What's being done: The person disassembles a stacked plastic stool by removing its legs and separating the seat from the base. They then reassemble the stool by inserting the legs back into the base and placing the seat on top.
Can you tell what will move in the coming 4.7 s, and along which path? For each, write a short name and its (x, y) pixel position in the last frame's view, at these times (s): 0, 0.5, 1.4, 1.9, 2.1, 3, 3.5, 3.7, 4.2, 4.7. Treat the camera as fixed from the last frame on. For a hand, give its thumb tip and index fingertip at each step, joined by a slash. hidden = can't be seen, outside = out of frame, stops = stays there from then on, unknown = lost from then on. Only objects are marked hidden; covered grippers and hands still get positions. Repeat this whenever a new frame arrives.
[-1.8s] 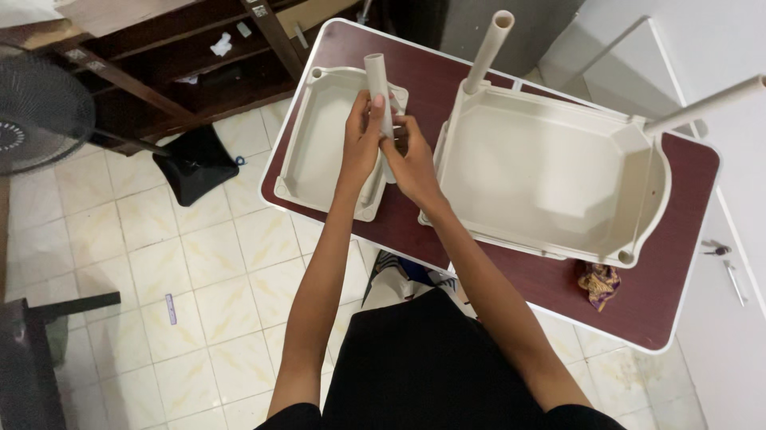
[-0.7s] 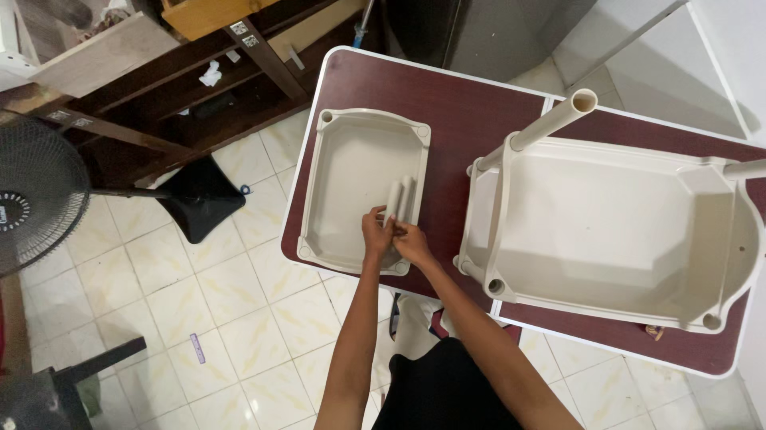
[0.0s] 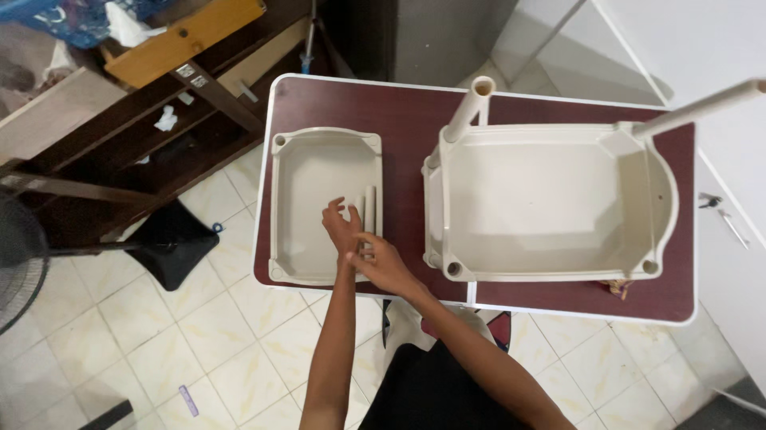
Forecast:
stacked beige plastic tray rack: (548, 203) (548, 203) (553, 205) (546, 205) (562, 208) (549, 207) (539, 206) (542, 203) (560, 197) (533, 198)
left hand: (352, 206)/(342, 198) (477, 127)/(483, 120) (487, 153)/(505, 134) (475, 175)/(484, 151) (508, 185)/(507, 144) (517, 129)/(545, 127) (489, 143)/(503, 144) (488, 143)/(497, 146) (478, 172)/(482, 170) (466, 214)/(463, 206)
right hand: (350, 256)/(354, 236) (675, 185)/(707, 163) (677, 174)/(681, 153) (651, 148)/(649, 121) (639, 148)/(669, 115) (600, 229)/(649, 214) (596, 245)/(651, 223) (602, 237)/(655, 209) (620, 184)/(646, 143) (586, 152)/(595, 126)

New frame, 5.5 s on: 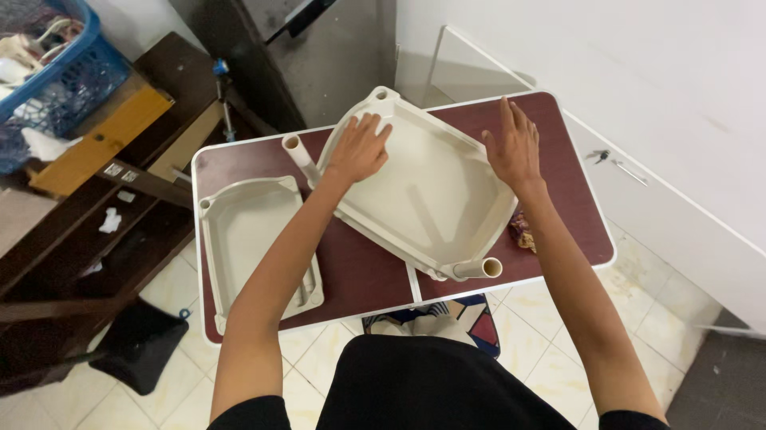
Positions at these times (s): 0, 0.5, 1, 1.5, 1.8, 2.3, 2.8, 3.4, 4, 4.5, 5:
stacked beige plastic tray rack: (416, 185) (420, 188) (414, 173) (412, 169) (409, 168) (410, 169) (409, 164) (415, 169) (412, 176) (415, 177) (418, 173)
left hand: (383, 150)/(388, 125) (346, 135)/(357, 96) (330, 137)/(324, 103) (321, 155)/(310, 121) (324, 163)/(308, 129) (323, 165)/(308, 132) (318, 163)/(310, 127) (334, 173)/(316, 140) (340, 174)/(314, 146) (352, 171)/(314, 149) (454, 154)/(451, 120)
right hand: (486, 135)/(508, 98) (501, 208)/(538, 180) (499, 164)/(520, 125) (485, 135)/(492, 108) (483, 130)/(488, 104) (481, 125)/(486, 105) (485, 143)/(500, 112) (490, 142)/(500, 113) (489, 145)/(499, 117) (513, 136)/(507, 121) (605, 123)/(553, 101)

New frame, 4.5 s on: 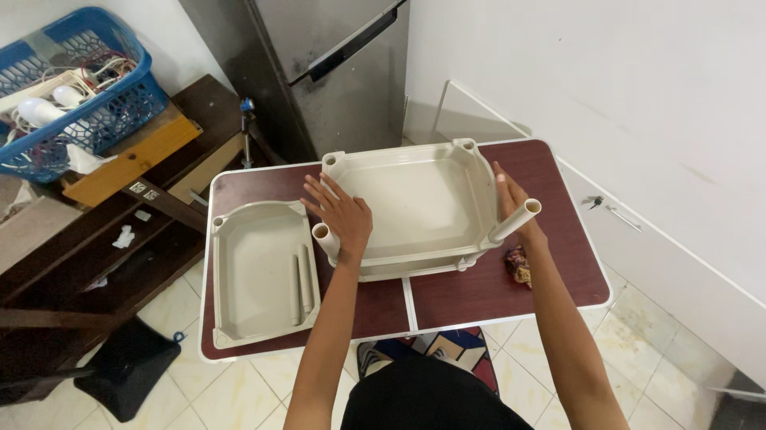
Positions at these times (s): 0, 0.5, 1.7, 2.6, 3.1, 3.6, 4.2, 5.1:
beige plastic tube leg: (513, 222) (513, 222) (524, 214) (523, 222) (519, 219) (525, 214) (501, 131) (278, 119)
left hand: (353, 199)/(320, 176) (447, 190)/(445, 159) (495, 242)/(504, 229) (504, 245)/(520, 224) (505, 247)/(512, 233) (509, 241)/(506, 235) (494, 166)/(491, 152) (288, 136)/(273, 114)
right hand: (499, 175)/(495, 163) (572, 164)/(532, 146) (511, 196)/(504, 215) (512, 202)/(504, 219) (507, 199)/(501, 216) (514, 188)/(517, 215) (499, 125)/(514, 108) (280, 120)/(280, 102)

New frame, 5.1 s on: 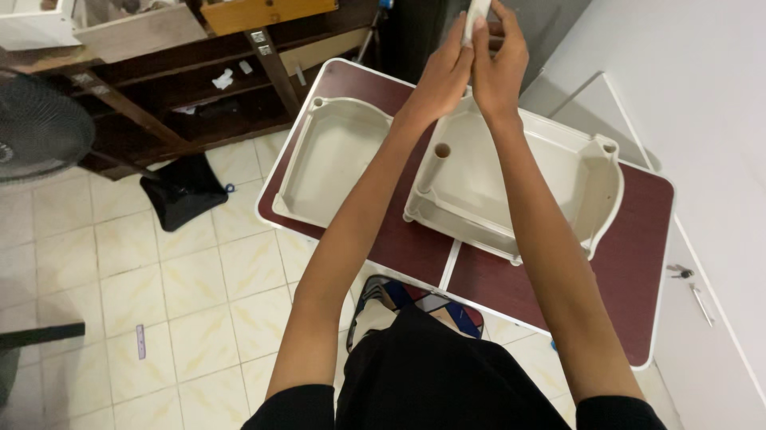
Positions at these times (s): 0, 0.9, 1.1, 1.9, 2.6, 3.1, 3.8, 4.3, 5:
beige plastic tube leg: (476, 18) (344, 161) (346, 186) (347, 192) (342, 185) stops
beige plastic tube leg: (433, 168) (433, 168) (433, 168) (433, 168) (433, 168) (435, 164) (433, 164) (434, 163) (474, 108)
left hand: (468, 44)/(462, 13) (331, 174)/(325, 171) (334, 193)/(328, 184) (334, 189)/(323, 177) (440, 177)/(446, 146) (440, 176)/(436, 178) (447, 168)/(439, 166) (450, 167)/(441, 159) (475, 149)/(472, 129)
right hand: (480, 20)/(487, 0) (331, 166)/(335, 152) (334, 187)/(338, 172) (328, 177)/(335, 169) (419, 125)/(425, 111) (414, 152)/(425, 177) (416, 150)/(425, 174) (419, 147)/(421, 169) (470, 116)/(475, 104)

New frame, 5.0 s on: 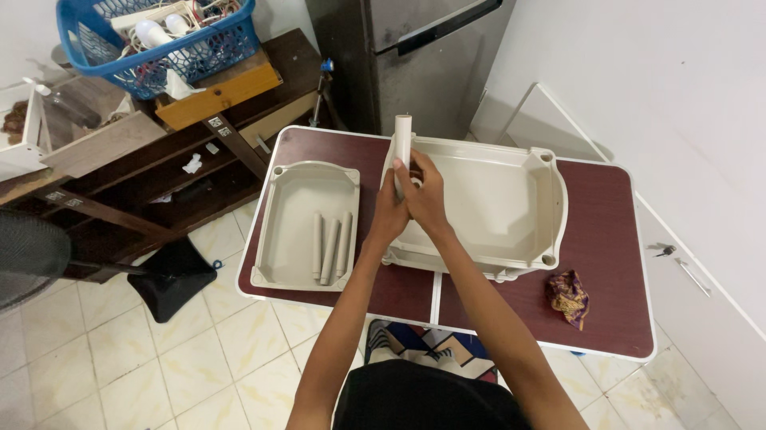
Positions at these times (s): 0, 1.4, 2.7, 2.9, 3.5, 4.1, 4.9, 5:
beige plastic tube leg: (402, 153) (295, 241) hidden hidden (317, 243) stops
left hand: (415, 188)/(408, 170) (290, 243)/(284, 230) (336, 151)/(338, 144) (389, 131)/(393, 120) (521, 170)/(536, 154) (612, 224)/(611, 221) (573, 266)/(590, 249) (574, 266)/(584, 253)
right hand: (395, 163)/(399, 150) (287, 245)/(294, 238) (326, 145)/(334, 122) (448, 133)/(461, 111) (574, 173)/(604, 159) (605, 240)/(592, 224) (529, 256)/(550, 236) (525, 253)/(546, 234)

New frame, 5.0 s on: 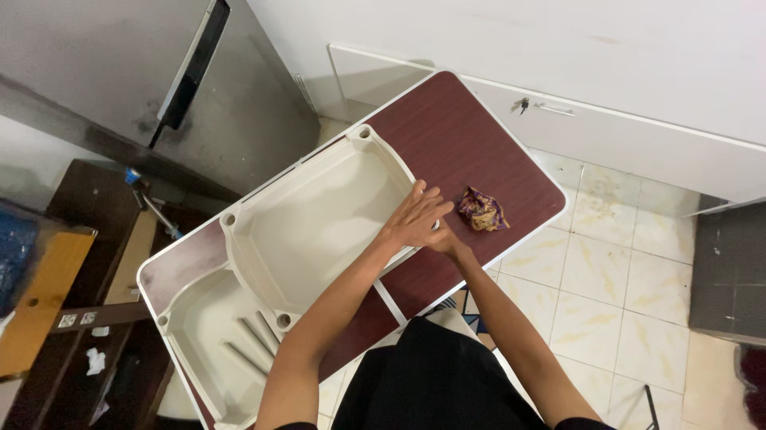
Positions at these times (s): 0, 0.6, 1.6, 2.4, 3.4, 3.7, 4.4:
left hand: (443, 229)/(444, 210) (440, 233)/(438, 217) (439, 231)/(437, 216) (435, 233)/(434, 220) (324, 193)/(317, 165) (269, 218)/(256, 195) (251, 317)/(218, 299)
right hand: (411, 232)/(416, 201) (404, 231)/(410, 207) (405, 232)/(414, 205) (404, 233)/(411, 217) (399, 153)/(404, 122) (330, 167)/(323, 142) (213, 307)/(205, 302)

